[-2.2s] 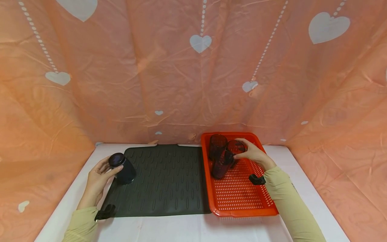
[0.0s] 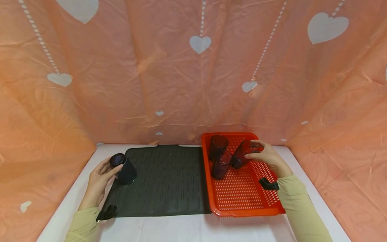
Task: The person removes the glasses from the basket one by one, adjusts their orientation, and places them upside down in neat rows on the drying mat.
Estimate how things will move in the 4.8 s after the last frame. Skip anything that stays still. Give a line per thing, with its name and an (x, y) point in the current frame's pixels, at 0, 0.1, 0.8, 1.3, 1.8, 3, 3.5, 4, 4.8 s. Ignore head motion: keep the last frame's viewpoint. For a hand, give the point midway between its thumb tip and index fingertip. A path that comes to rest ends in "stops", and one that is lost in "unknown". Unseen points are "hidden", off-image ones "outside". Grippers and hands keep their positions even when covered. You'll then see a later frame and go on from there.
dark translucent drinking glass: (244, 153) (244, 153) (248, 145) (244, 141) (234, 142) (212, 145) (206, 145) (204, 145) (199, 147)
right hand: (246, 148) (247, 148) (253, 140) (249, 138) (240, 138) (218, 139) (213, 138) (211, 139) (207, 140)

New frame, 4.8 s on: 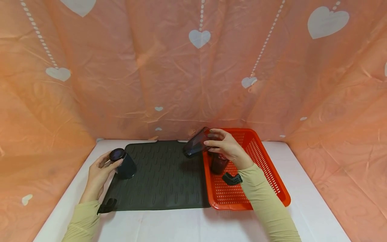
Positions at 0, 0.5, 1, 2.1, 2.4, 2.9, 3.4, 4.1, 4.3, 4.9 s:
dark translucent drinking glass: (198, 143) (197, 142) (197, 142) (194, 139) (193, 139) (190, 139) (187, 140) (184, 141) stops
left hand: (113, 155) (112, 153) (111, 151) (136, 147) (143, 146) (150, 147) (160, 146) (166, 147) (169, 147) (172, 148)
right hand: (206, 136) (205, 135) (204, 135) (203, 132) (202, 131) (200, 132) (198, 133) (195, 135) stops

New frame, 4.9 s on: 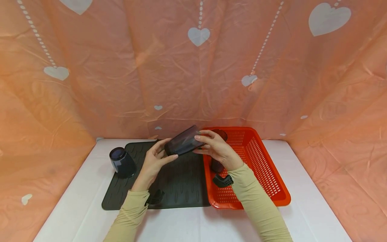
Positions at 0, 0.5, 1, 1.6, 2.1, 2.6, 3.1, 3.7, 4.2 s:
dark translucent drinking glass: (183, 141) (183, 142) (185, 142) (184, 143) (184, 144) (182, 145) (181, 146) (180, 148) (176, 149)
left hand: (172, 147) (172, 147) (172, 148) (171, 149) (171, 150) (168, 149) (167, 150) (165, 151) (161, 151)
right hand: (194, 135) (194, 135) (195, 136) (195, 136) (197, 137) (196, 137) (196, 137) (201, 137) (209, 136)

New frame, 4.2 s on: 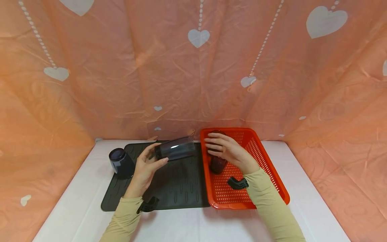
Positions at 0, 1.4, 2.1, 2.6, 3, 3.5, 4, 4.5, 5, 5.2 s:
dark translucent drinking glass: (175, 149) (158, 156) (153, 159) (152, 159) (150, 160) (145, 160) stops
left hand: (161, 152) (144, 158) (139, 160) (139, 160) (137, 160) (133, 159) stops
right hand: (209, 137) (229, 138) (234, 139) (236, 139) (236, 140) (233, 140) (232, 140) stops

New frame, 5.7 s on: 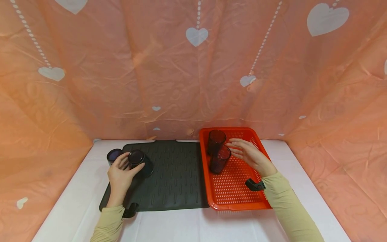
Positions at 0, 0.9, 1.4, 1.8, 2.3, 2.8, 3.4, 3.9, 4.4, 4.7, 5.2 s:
right hand: (229, 141) (228, 142) (228, 142) (226, 143) (226, 143) (226, 143) (220, 148) (218, 150) (217, 151) (217, 153) (217, 155)

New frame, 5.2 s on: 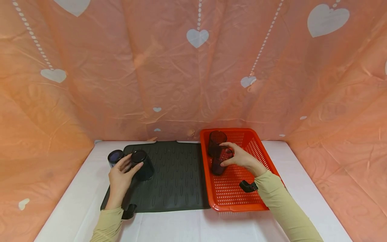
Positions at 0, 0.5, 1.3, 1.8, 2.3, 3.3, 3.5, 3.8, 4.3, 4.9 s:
dark translucent drinking glass: (223, 161) (223, 161) (226, 159) (228, 158) (229, 158) (228, 150) (226, 148) (222, 146) (216, 144) (207, 144)
right hand: (218, 155) (219, 155) (224, 153) (228, 152) (229, 151) (236, 145) (236, 142) (233, 140) (228, 139) (219, 139)

